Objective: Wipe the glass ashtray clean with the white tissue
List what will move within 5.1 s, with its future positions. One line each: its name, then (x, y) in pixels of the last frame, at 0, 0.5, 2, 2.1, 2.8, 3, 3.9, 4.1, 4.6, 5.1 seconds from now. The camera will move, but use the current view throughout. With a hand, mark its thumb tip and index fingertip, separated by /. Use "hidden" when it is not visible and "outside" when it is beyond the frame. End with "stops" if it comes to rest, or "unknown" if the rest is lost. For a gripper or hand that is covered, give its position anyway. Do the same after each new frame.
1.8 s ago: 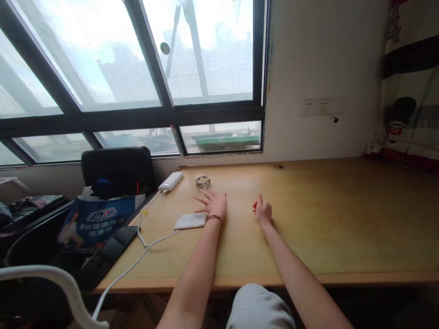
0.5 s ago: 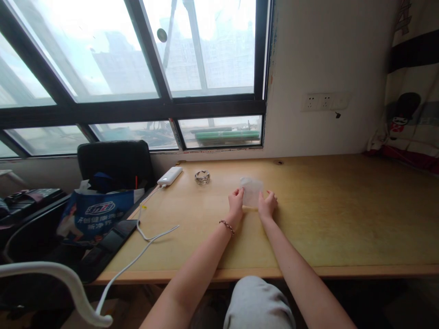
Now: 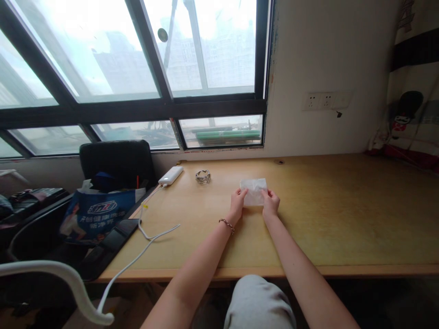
white tissue: (254, 192) (254, 194) (264, 192) (267, 191) (258, 194) (264, 191) (256, 197) (250, 199) (258, 198) (249, 199)
glass ashtray: (203, 176) (203, 176) (260, 186) (262, 188) (254, 190) (253, 190) (251, 193) (249, 195) (253, 190) (245, 190)
left hand: (248, 190)/(250, 189) (229, 181)/(231, 181) (257, 201)/(259, 191) (259, 200)/(253, 183) (252, 194)/(251, 194) (249, 191)/(249, 195) (247, 189)/(246, 195) (245, 189)/(244, 195) (255, 194)/(256, 187) (237, 184)/(246, 186)
right hand: (263, 190)/(263, 188) (264, 193)/(263, 193) (263, 189)/(259, 193) (266, 190)/(262, 194) (259, 189)/(258, 195) (265, 188)/(259, 198) (257, 191)/(256, 196) (251, 197)/(250, 195) (262, 189)/(255, 197) (249, 192)/(250, 198)

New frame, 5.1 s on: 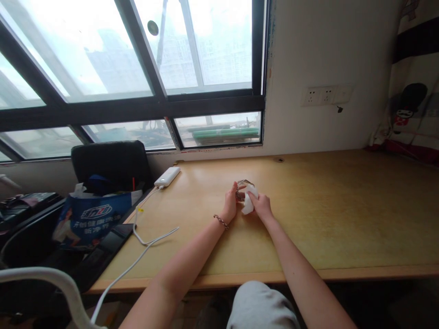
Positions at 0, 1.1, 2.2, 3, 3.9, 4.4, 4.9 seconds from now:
white tissue: (249, 200) (255, 199) (248, 205) (254, 201) (253, 206) (261, 196) (256, 193)
glass ashtray: (244, 191) (254, 190) (248, 195) (254, 191) (251, 194) (268, 188) (258, 188)
left hand: (236, 185)/(246, 187) (251, 192)/(257, 189) (243, 188)/(244, 201) (251, 193)/(255, 193) (241, 187)/(251, 196) (260, 199)/(258, 197) (257, 197)/(256, 206)
right hand: (249, 192)/(250, 199) (262, 189)/(255, 194) (251, 197)/(251, 197) (257, 193)/(260, 190) (256, 192)/(255, 188) (266, 191)/(271, 190) (260, 191)/(265, 188)

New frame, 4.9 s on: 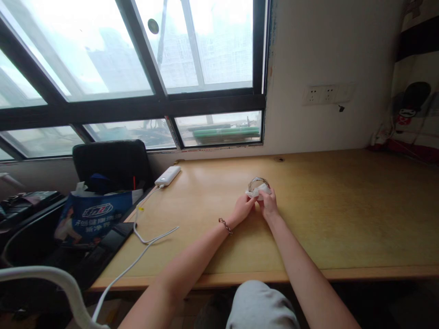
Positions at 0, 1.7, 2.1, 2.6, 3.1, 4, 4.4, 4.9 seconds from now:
white tissue: (257, 192) (247, 185) (244, 201) (247, 189) (251, 194) (233, 185) (240, 187) (261, 182)
glass ashtray: (259, 187) (251, 197) (251, 194) (257, 190) (256, 192) (244, 194) (251, 198) (264, 196)
left hand: (257, 197)/(256, 205) (244, 185)/(254, 189) (245, 186)/(257, 191) (251, 191)/(253, 186) (257, 196)/(261, 192) (239, 183)/(242, 186) (246, 190)/(243, 185) (254, 202)/(263, 184)
right hand: (260, 191)/(265, 187) (253, 190)/(254, 195) (249, 194)/(253, 186) (267, 184)/(261, 188) unknown

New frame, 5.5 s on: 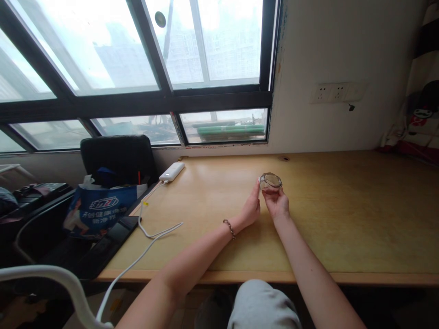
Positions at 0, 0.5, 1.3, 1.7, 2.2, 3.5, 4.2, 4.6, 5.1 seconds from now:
white tissue: (261, 184) (266, 186) (267, 186) (261, 183) (268, 189) (263, 199) (254, 201) (253, 195) (257, 188)
glass ashtray: (271, 183) (274, 184) (269, 189) (266, 192) (277, 189) (271, 187) (258, 185) (265, 185) (265, 187)
left hand: (260, 203)/(261, 182) (261, 209)/(270, 189) (266, 203)/(277, 192) (252, 198)/(262, 181) (259, 210)/(273, 192) (262, 206)/(268, 189) (251, 185)/(260, 188) (259, 191)/(257, 184) (257, 197)/(266, 190)

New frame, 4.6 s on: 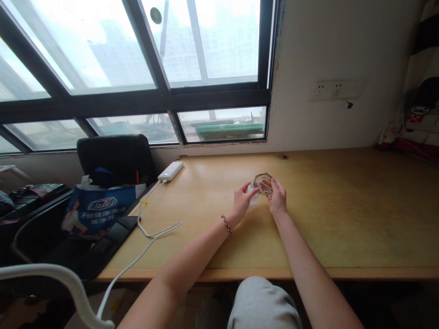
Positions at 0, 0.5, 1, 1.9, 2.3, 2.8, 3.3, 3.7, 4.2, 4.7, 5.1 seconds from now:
white tissue: (252, 194) (256, 186) (259, 188) (257, 188) (260, 190) (257, 188) (262, 181) (251, 177) (252, 193) (251, 191) (259, 190)
glass ashtray: (264, 184) (265, 185) (261, 187) (259, 187) (259, 188) (260, 188) (264, 188) (263, 186) (260, 186) (261, 185) (307, 170)
left hand: (259, 189)/(256, 182) (256, 195)/(265, 188) (262, 196)/(267, 196) (261, 196)/(259, 187) (262, 195)/(268, 195) (257, 196)/(258, 190) (261, 195)/(262, 182) (259, 186)/(261, 180) (254, 188)/(258, 187) (255, 188)/(259, 189) (258, 190)/(262, 188)
right hand: (272, 180)/(270, 179) (272, 180)/(272, 178) (269, 182)/(269, 180) (266, 182)/(264, 181) (269, 182)/(266, 182) (267, 182)/(264, 182) (272, 182)/(268, 184) (273, 181)/(270, 182) (272, 182)/(269, 181) (260, 196)/(260, 192) (304, 177)/(306, 173)

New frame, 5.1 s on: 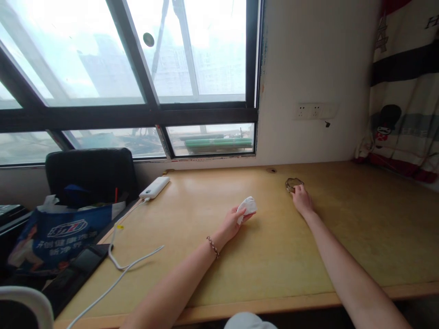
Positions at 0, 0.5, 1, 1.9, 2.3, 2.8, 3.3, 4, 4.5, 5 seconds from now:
white tissue: (247, 207) (247, 207) (247, 207) (256, 213) (257, 212) (256, 205) (259, 208) stops
glass ashtray: (294, 186) (304, 186) stops
left hand: (247, 208)/(251, 205) (248, 209)/(252, 206) (247, 208)/(252, 207) (245, 204)/(251, 212) (254, 215)/(255, 214) (249, 209)/(253, 210) (242, 203)/(244, 205) (250, 213)/(253, 206) (248, 214)/(252, 207) (246, 213)/(246, 215)
right hand: (292, 192)/(293, 188) (304, 192)/(305, 188) (293, 193)/(292, 182) (266, 203)/(264, 207) (270, 201)/(268, 203) (263, 206)/(264, 210) (268, 203)/(267, 206) (265, 206)/(261, 205) (271, 208)/(271, 209) (275, 205)/(276, 210)

